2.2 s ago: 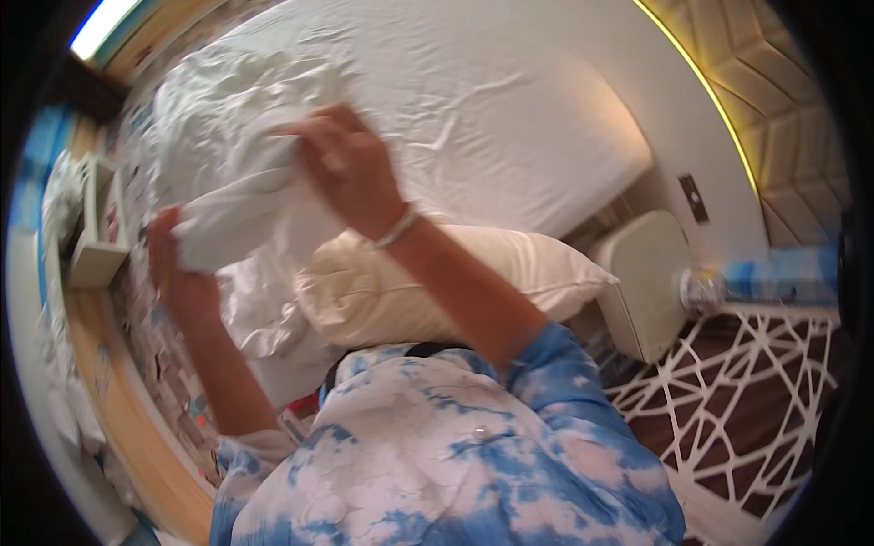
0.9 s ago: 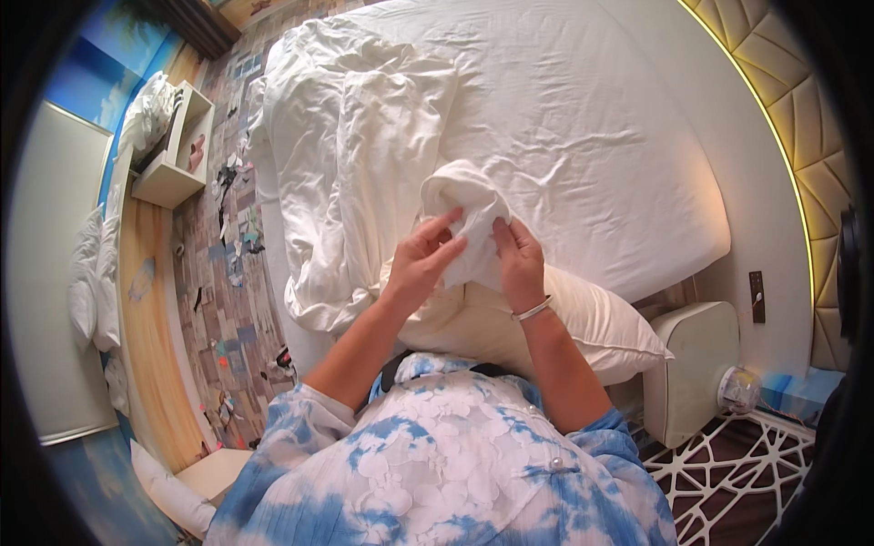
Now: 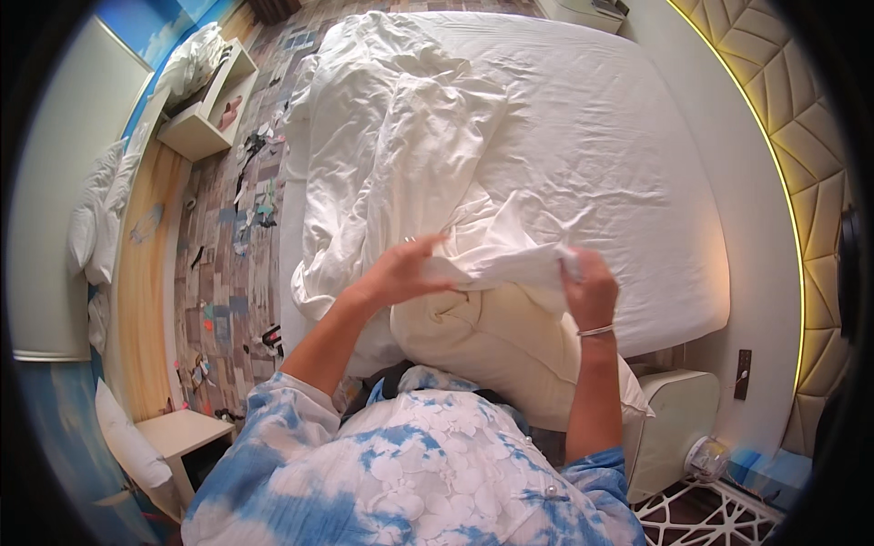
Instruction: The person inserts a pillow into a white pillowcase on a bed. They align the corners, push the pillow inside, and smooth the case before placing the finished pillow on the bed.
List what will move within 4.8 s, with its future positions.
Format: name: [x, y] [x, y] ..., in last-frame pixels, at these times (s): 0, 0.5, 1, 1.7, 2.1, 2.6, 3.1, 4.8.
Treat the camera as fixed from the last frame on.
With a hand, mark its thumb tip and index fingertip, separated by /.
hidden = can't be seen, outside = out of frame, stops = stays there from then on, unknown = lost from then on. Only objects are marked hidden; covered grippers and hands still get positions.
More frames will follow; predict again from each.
white pillowcase: [505, 257] [465, 210] [447, 201] [488, 222] [449, 198] [400, 228] [378, 234] [415, 269]
cream pillow: [516, 348] [516, 348] [516, 348] [516, 348] [516, 348] [506, 336] [505, 338] [537, 351]
left hand: [442, 274]/[447, 243] [342, 157]/[352, 149] [336, 145]/[324, 136] [455, 183]/[459, 168] [355, 138]/[361, 146] [322, 195]/[318, 217] [368, 170]/[355, 171] [442, 326]/[444, 287]
right hand: [560, 264]/[573, 246] [583, 214]/[586, 215] [567, 171]/[555, 181] [517, 207]/[522, 181] [529, 199]/[550, 177] [420, 323]/[429, 302] [442, 328]/[454, 314] [490, 262]/[445, 259]

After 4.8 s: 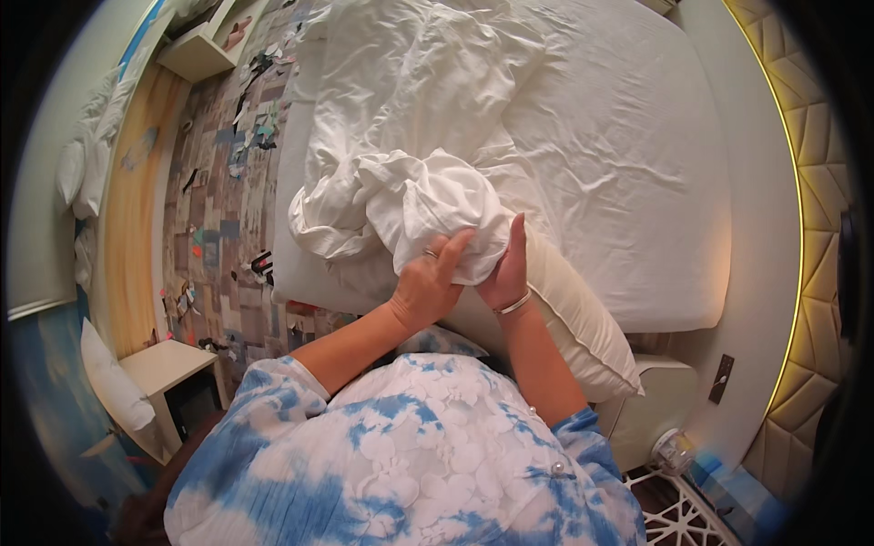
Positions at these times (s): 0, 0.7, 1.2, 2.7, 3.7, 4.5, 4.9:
white pillowcase: [440, 207] [448, 222] [463, 234] [444, 216] [445, 214] [447, 229] [431, 195]
cream pillow: [546, 314] [571, 313] [579, 313] [554, 307] [542, 298] [531, 299] [524, 294]
left hand: [460, 274]/[471, 234] [492, 289]/[505, 265] [514, 306]/[510, 279] [496, 254]/[495, 232] [425, 260]/[419, 252] [467, 292]/[467, 264] [412, 211]/[403, 201]
right hand: [524, 215]/[472, 202] [520, 211]/[479, 209] [512, 205]/[477, 202] [499, 196]/[459, 211] [468, 213]/[444, 216] [496, 183]/[458, 194] [477, 187]/[434, 219]

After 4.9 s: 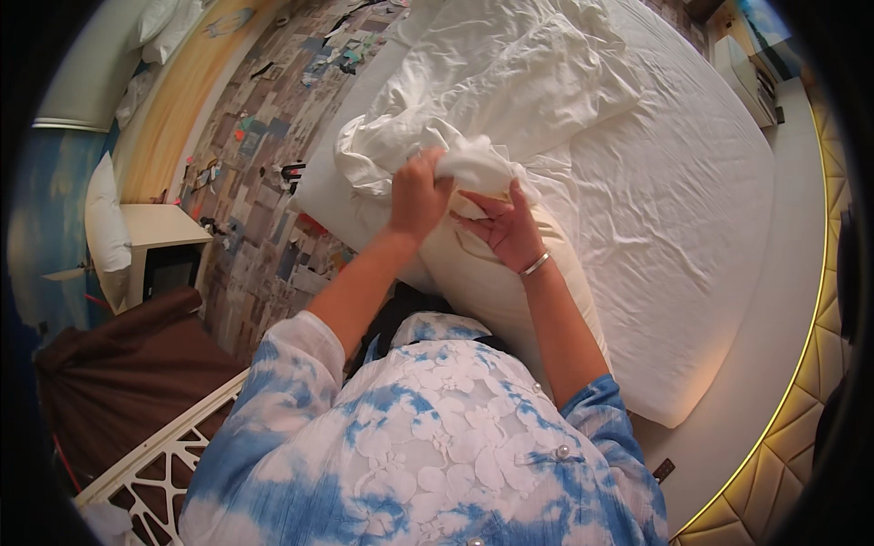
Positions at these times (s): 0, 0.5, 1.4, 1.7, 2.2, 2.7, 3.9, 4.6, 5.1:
white pillowcase: [475, 167] [481, 189] [479, 190] [493, 200] [494, 197] [492, 199] [492, 199] [490, 201] [486, 193]
cream pillow: [519, 287] [527, 296] [530, 299] [530, 301] [527, 301] [536, 304] stops
left hand: [452, 172]/[448, 159] [506, 265]/[507, 245] [524, 246]/[537, 233] [487, 225]/[484, 219] [494, 218]/[499, 204] [489, 232]/[491, 212] [485, 219]/[486, 206] [480, 222]/[484, 210] [493, 231]/[500, 222]
right hand: [519, 179]/[468, 191] [562, 186]/[505, 169] [550, 196]/[510, 199] [539, 194]/[504, 181] [530, 186]/[492, 178] [533, 191]/[498, 180] [519, 194]/[486, 185] stops

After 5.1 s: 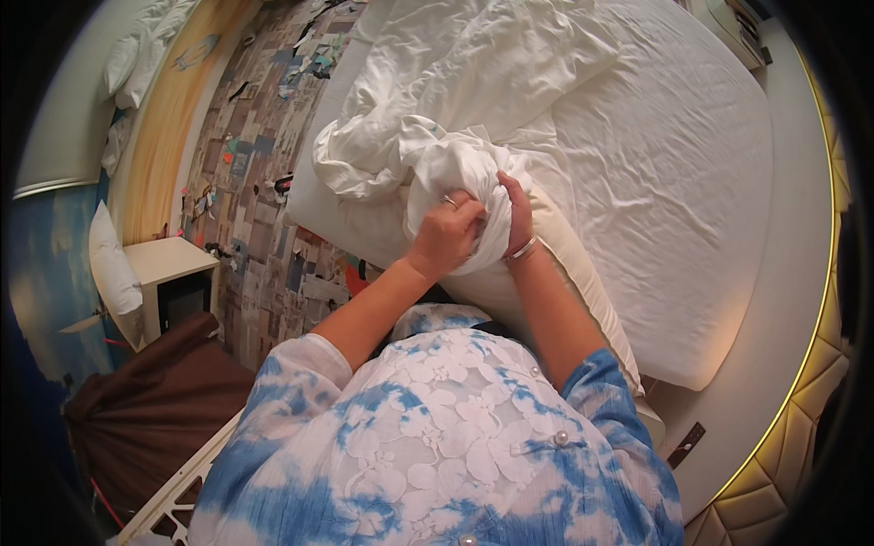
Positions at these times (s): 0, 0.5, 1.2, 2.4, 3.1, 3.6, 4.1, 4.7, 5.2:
white pillowcase: [462, 180] [461, 173] [469, 192] [479, 178] [521, 171] [537, 159] [514, 237] [508, 228] [501, 188]
cream pillow: [539, 287] [541, 282] [542, 284] [546, 273] [554, 280] [554, 280] [551, 306] [554, 301] [551, 275]
left hand: [475, 218]/[480, 209] [469, 216]/[483, 191] [446, 184]/[445, 172] [472, 168]/[458, 161] [497, 101]/[489, 100] [528, 115]/[512, 110] [521, 199]/[511, 179] [520, 129]/[514, 138] [515, 119]/[506, 107]
right hand: [502, 173]/[467, 168] [509, 167]/[472, 160] [512, 165]/[476, 156] [507, 159]/[486, 157] [570, 253]/[556, 258] [515, 178]/[495, 187] [522, 293]/[536, 278] [472, 294]/[469, 277] [487, 242]/[494, 242]

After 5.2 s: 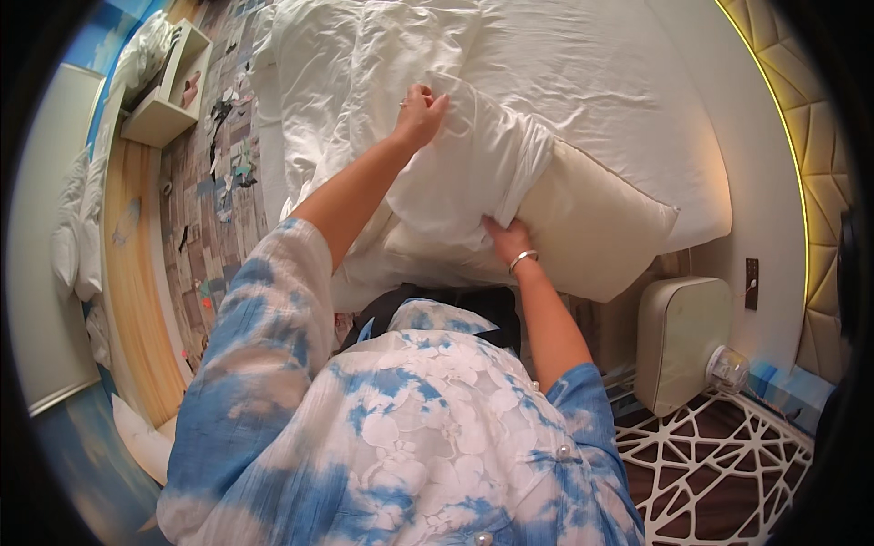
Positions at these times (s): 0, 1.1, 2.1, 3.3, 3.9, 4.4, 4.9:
white pillowcase: [467, 164] [464, 123] [485, 77] [471, 105] [450, 111] [444, 114] [465, 105]
cream pillow: [553, 212] [540, 194] [590, 150] [577, 161] [573, 159] [568, 161] [569, 165]
left hand: [445, 99]/[431, 95] [419, 165]/[419, 164] [451, 102]/[452, 93] [486, 170]/[484, 153] [421, 155]/[405, 155] [406, 171]/[397, 155] [459, 160]/[456, 155]
right hand: [484, 218]/[489, 218] [456, 199]/[459, 160] [554, 141]/[546, 134] [500, 149]/[509, 147] [536, 134]/[525, 134] [531, 123]/[517, 127] [478, 128]/[475, 125]

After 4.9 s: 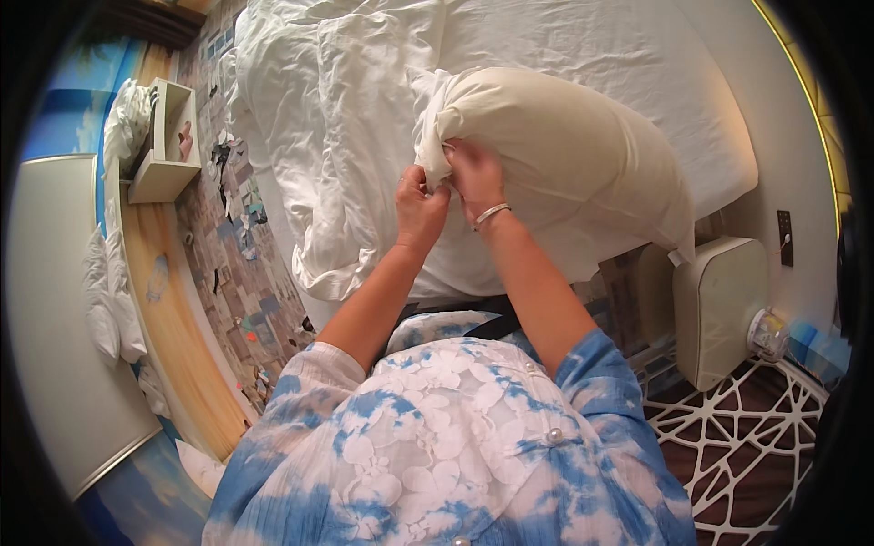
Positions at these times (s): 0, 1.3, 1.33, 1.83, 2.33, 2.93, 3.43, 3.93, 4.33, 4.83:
white pillowcase: [432, 126] [470, 176] [468, 179] [477, 189] [466, 165] [480, 138] [480, 150] [453, 198] [448, 191] [449, 190]
cream pillow: [563, 161] [571, 156] [572, 158] [589, 173] [578, 157] [573, 183] [592, 179] [560, 177] [547, 169] [546, 172]
left hand: [440, 188]/[436, 183] [552, 228]/[545, 224] [541, 228]/[535, 221] [544, 167]/[535, 155] [490, 205]/[465, 202] [463, 205]/[446, 220] [399, 222]/[371, 204] [359, 240]/[340, 240] [478, 238]/[464, 227] [484, 227]/[469, 228]
right hand: [451, 150]/[448, 145] [490, 191]/[485, 210] [490, 190]/[485, 211] [526, 142]/[512, 186] [513, 100]/[470, 153] [547, 56]/[494, 93] [587, 56]/[530, 80] [485, 154]/[457, 186] [475, 172]/[458, 218] [480, 179]/[463, 230]

